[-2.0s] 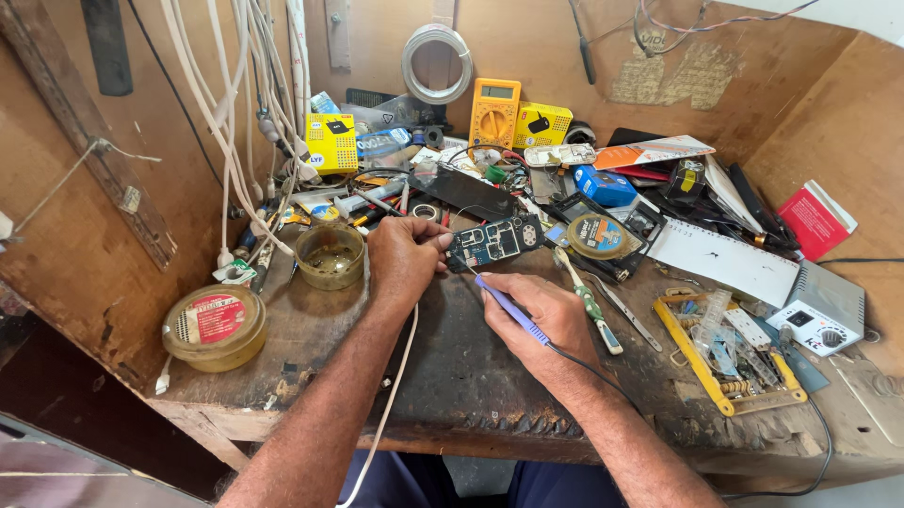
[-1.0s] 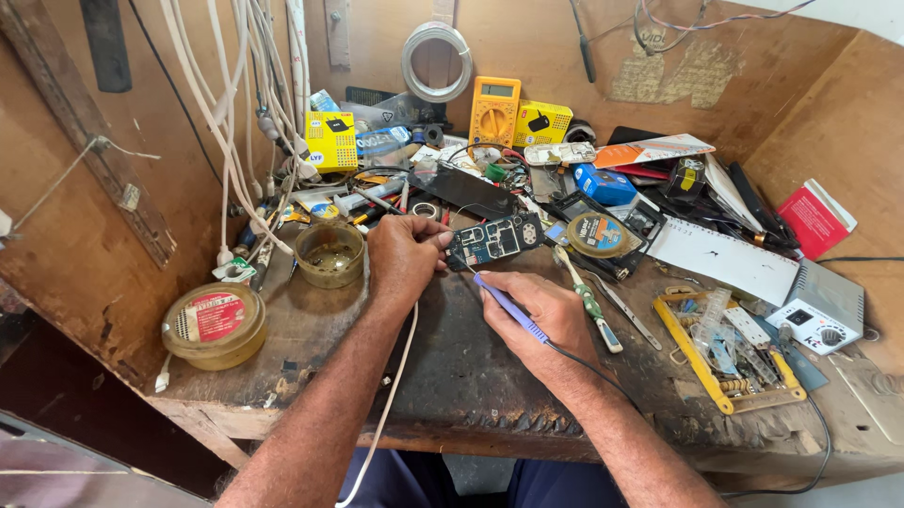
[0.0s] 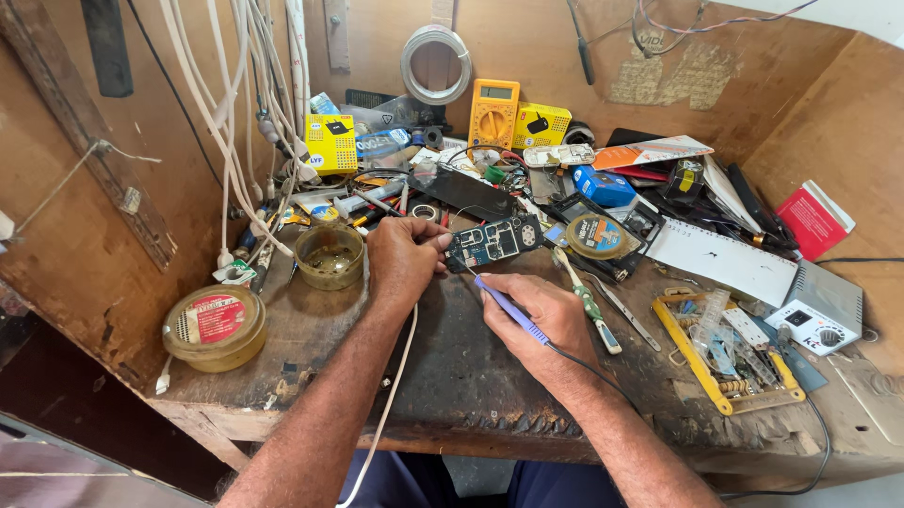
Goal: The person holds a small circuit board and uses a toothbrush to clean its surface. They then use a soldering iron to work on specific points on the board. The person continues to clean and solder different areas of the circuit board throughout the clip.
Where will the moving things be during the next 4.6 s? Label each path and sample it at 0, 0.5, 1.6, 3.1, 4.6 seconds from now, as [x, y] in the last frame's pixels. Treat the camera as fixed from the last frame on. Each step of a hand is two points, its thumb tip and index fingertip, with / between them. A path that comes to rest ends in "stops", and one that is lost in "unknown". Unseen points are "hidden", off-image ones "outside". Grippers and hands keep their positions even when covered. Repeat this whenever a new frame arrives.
small dark circuit board: [494, 241] [494, 242] [494, 242] [513, 243] [513, 243]
purple-handled soldering iron: [510, 308] [509, 308] [511, 309] outside outside
left hand: [447, 235]/[448, 233] [448, 235]/[447, 233] [448, 235]/[447, 232] [718, 284]/[695, 248] [794, 324]/[801, 277]
right hand: [484, 301]/[484, 277] [484, 301]/[484, 277] [484, 301]/[484, 278] [897, 326]/[902, 323] [887, 330]/[880, 355]

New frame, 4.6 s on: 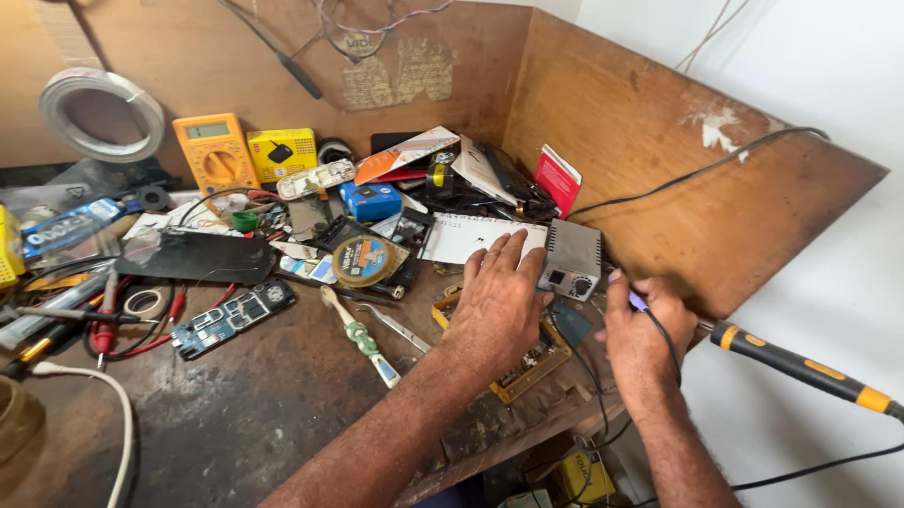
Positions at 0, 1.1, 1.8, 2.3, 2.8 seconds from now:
left hand: [543, 298]/[536, 251] [532, 316]/[533, 275] [519, 317]/[518, 274] [492, 315]/[487, 278] [455, 314]/[449, 281]
right hand: [612, 275]/[617, 296] [586, 281]/[582, 305] [581, 280]/[589, 298] [588, 280]/[593, 301] [569, 278]/[569, 295]

